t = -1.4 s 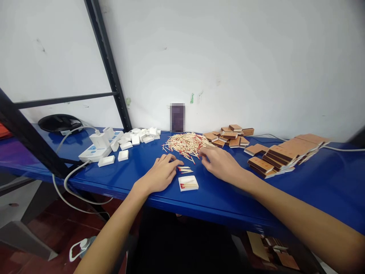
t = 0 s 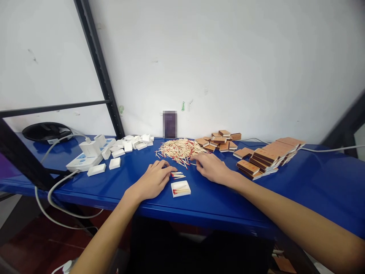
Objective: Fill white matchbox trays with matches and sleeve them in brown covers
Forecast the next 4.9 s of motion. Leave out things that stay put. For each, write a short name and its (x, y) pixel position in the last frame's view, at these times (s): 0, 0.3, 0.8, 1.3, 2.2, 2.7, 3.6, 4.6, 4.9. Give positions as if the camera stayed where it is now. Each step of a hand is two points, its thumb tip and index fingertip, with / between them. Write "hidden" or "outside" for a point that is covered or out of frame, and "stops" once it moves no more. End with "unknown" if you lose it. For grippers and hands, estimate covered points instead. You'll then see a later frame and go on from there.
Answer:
red-tipped match: hidden (186, 164) (187, 166) (188, 166) (184, 168) (179, 171) (179, 171) (177, 171) hidden
right hand: (198, 164)/(190, 161) (198, 165)/(185, 162) (194, 163)/(185, 167) (193, 163)/(187, 167) (188, 166)/(185, 170) (182, 169)/(177, 172) (188, 170)/(185, 171) (183, 169)/(179, 171) (185, 170)/(179, 171)

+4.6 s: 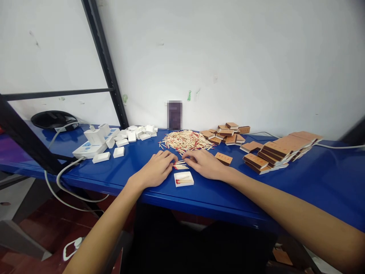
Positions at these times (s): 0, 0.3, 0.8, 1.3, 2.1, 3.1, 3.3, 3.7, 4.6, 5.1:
left hand: (173, 163)/(177, 166) (169, 163)/(177, 163) (170, 162)/(178, 161) (174, 162)/(179, 162) (185, 192)/(187, 170) (183, 184)/(186, 168) (183, 184)/(187, 168) (184, 181)/(187, 168) (182, 176)/(184, 167) (182, 179)/(175, 177)
right hand: (187, 160)/(182, 161) (189, 161)/(183, 162) (187, 161)/(183, 163) (186, 162)/(183, 163) (181, 166)/(182, 167) (186, 165)/(186, 166) (186, 164)/(187, 165) (186, 162)/(188, 164) (184, 163)/(187, 164) (185, 170)/(184, 172)

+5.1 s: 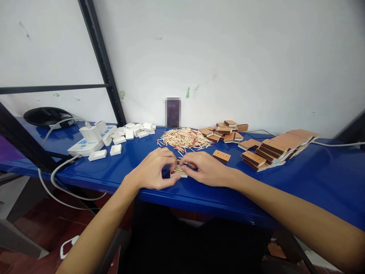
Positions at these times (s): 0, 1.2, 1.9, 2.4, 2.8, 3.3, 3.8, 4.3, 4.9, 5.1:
red-tipped match: hidden (187, 162) (188, 162) (187, 157) (179, 164) hidden hidden hidden hidden hidden
left hand: (180, 176)/(173, 175) (175, 167)/(178, 165) (179, 176)/(180, 168) (180, 175)/(181, 167) (180, 175)/(179, 168) (181, 175)/(182, 165) (184, 177)/(185, 165) (176, 158)/(177, 164) (188, 180)/(186, 161) (182, 183)/(189, 169)
right hand: (183, 168)/(182, 170) (192, 165)/(192, 166) (195, 165)/(196, 166) (192, 161)/(194, 161) (179, 169)/(182, 169) (182, 169)/(186, 171) (195, 155)/(191, 154) (178, 153)/(176, 146) (185, 155)/(184, 158) (190, 156)/(185, 158)

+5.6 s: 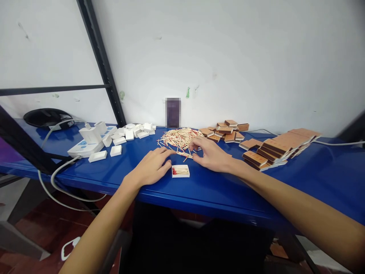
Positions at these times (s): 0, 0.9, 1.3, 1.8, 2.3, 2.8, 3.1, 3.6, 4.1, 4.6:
left hand: (171, 160)/(178, 154) (172, 163)/(178, 159) (171, 162)/(174, 162) (171, 163)/(181, 159) (173, 163)/(181, 161) (172, 163)/(179, 160) (170, 162)/(174, 162) (170, 163)/(175, 166) (171, 164)/(180, 161) (171, 164)/(179, 161)
right hand: (194, 154)/(192, 153) (191, 156)/(191, 157) (189, 160)/(189, 160) (189, 157)/(181, 158) (189, 159)/(183, 162) (187, 155)/(185, 158) (185, 159)/(181, 159) (186, 159)/(180, 160) (189, 159)/(178, 163) (194, 156)/(182, 159)

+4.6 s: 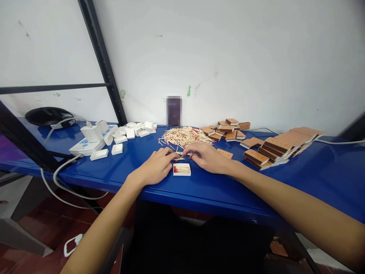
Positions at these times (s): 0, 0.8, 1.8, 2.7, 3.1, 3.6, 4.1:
left hand: (172, 162)/(180, 159) (172, 162)/(183, 158) (171, 162)/(174, 164) (171, 162)/(180, 160) (179, 160)/(185, 157) (183, 172)/(183, 166) (181, 167)/(186, 158)
right hand: (195, 154)/(183, 157) (196, 156)/(192, 158) (195, 158)/(195, 158) (195, 153)/(195, 156) (197, 155)/(196, 155) (200, 157)/(201, 159) (195, 155)/(195, 157)

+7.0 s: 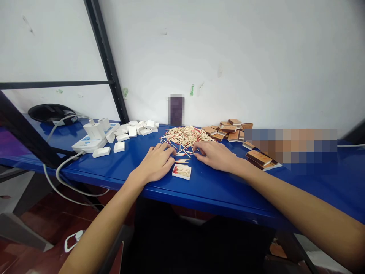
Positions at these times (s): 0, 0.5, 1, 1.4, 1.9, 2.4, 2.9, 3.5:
left hand: (172, 156)/(175, 158) (176, 159)/(181, 157) (178, 159)/(183, 154) (178, 161)/(185, 155) (178, 162)/(187, 157) (179, 160)/(185, 157) stops
right hand: (197, 153)/(196, 154) (199, 154)/(201, 156) (199, 155)/(200, 156) (196, 154)/(196, 155) (193, 156)/(189, 157) stops

